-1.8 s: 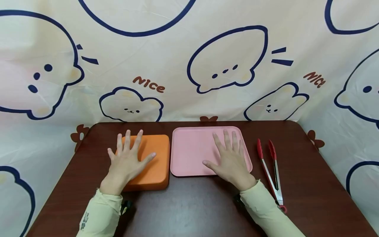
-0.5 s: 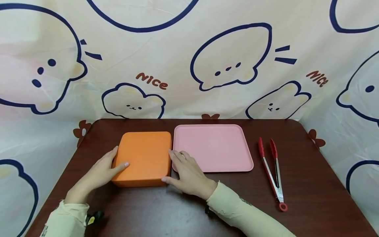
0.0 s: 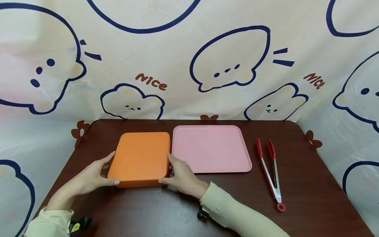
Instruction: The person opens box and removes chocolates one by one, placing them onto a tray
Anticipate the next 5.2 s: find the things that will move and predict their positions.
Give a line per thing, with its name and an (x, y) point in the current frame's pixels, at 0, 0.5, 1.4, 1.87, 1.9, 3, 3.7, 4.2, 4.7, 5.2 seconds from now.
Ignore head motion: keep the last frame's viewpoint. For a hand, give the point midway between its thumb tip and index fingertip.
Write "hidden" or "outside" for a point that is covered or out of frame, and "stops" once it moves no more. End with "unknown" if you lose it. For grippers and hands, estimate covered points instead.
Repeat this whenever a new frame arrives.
orange box lid: (140, 157) (136, 156) (135, 154) (135, 154) (135, 154) (135, 153) (136, 150) (136, 150) (136, 147) (136, 144)
orange box base: (139, 184) (135, 183) (134, 180) (135, 180) (135, 180) (135, 180) (137, 175) stops
left hand: (115, 165) (111, 164) (112, 164) (112, 165) (112, 165) (111, 165) (113, 162) (111, 162) (113, 159) (114, 155)
right hand: (159, 166) (155, 165) (152, 163) (150, 162) (150, 162) (151, 162) (152, 158) (152, 157) (152, 153) (152, 150)

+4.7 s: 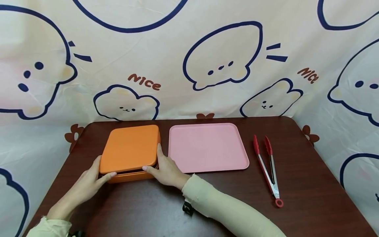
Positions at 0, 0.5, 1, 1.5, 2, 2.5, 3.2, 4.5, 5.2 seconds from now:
orange box lid: (131, 149) (131, 145) (131, 142) (132, 145) (132, 163) (133, 184) (127, 207) (128, 197) (128, 197)
left hand: (107, 162) (108, 157) (109, 155) (99, 150) (101, 163) (101, 182) (92, 202) (100, 191) (101, 183)
right hand: (148, 154) (148, 151) (151, 144) (156, 147) (159, 161) (159, 180) (153, 204) (154, 188) (154, 185)

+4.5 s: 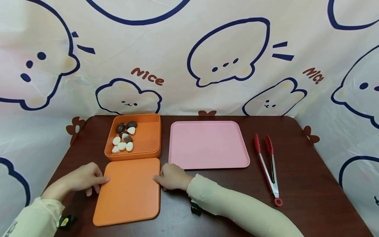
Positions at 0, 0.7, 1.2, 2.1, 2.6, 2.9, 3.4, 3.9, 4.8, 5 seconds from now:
red-tipped metal tongs: (268, 169) (268, 169) (268, 169) (268, 169) (268, 169) (268, 169) (268, 169) (269, 166) (278, 154) (276, 154)
left hand: (102, 184) (102, 177) (100, 158) (105, 133) (104, 128) (107, 129) stops
right hand: (155, 183) (155, 180) (168, 176) (200, 168) (221, 160) (236, 154) (255, 158) (264, 158) (273, 157) (272, 159)

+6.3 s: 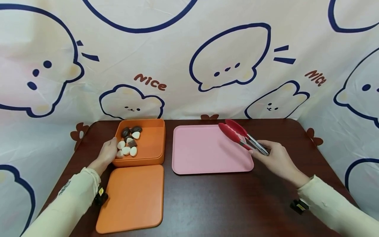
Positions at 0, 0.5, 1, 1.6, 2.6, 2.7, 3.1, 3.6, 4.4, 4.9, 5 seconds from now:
red-tipped metal tongs: (255, 144) (232, 146) (216, 150) (191, 148) (166, 142) (164, 143) (162, 147) (160, 147) (159, 148) (163, 146) (164, 145)
oval white chocolate: (133, 151) (133, 151) (133, 151) (133, 151) (133, 151) (133, 151) (133, 151) (133, 151) (134, 149) (135, 144) (136, 143)
right hand: (247, 147) (226, 150) (210, 153) (187, 153) (164, 145) (163, 146) (158, 150) (156, 152) (158, 154) (161, 154) (161, 153)

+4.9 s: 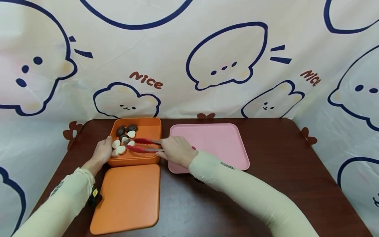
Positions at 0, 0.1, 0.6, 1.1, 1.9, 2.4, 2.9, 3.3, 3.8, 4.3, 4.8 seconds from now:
red-tipped metal tongs: (159, 146) (160, 146) (165, 142) (188, 138) (207, 140) (208, 137) (209, 136) (209, 135) (209, 139) (211, 139) (207, 136)
oval white chocolate: (131, 144) (131, 142) (134, 134) (157, 127) (183, 129) stops
right hand: (157, 153) (157, 153) (163, 148) (183, 143) (203, 145) (204, 139) (205, 139) (207, 140) (204, 144) (206, 145) (200, 140)

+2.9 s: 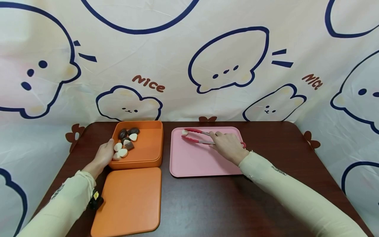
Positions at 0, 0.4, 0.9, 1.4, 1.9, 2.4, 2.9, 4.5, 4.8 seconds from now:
red-tipped metal tongs: (210, 139) (211, 138) (210, 142) (213, 142) (209, 138) (194, 141) (179, 142) (151, 139) (153, 140)
right hand: (207, 142) (208, 142) (206, 146) (208, 148) (202, 143) (189, 143) (176, 146) (151, 137) (154, 140)

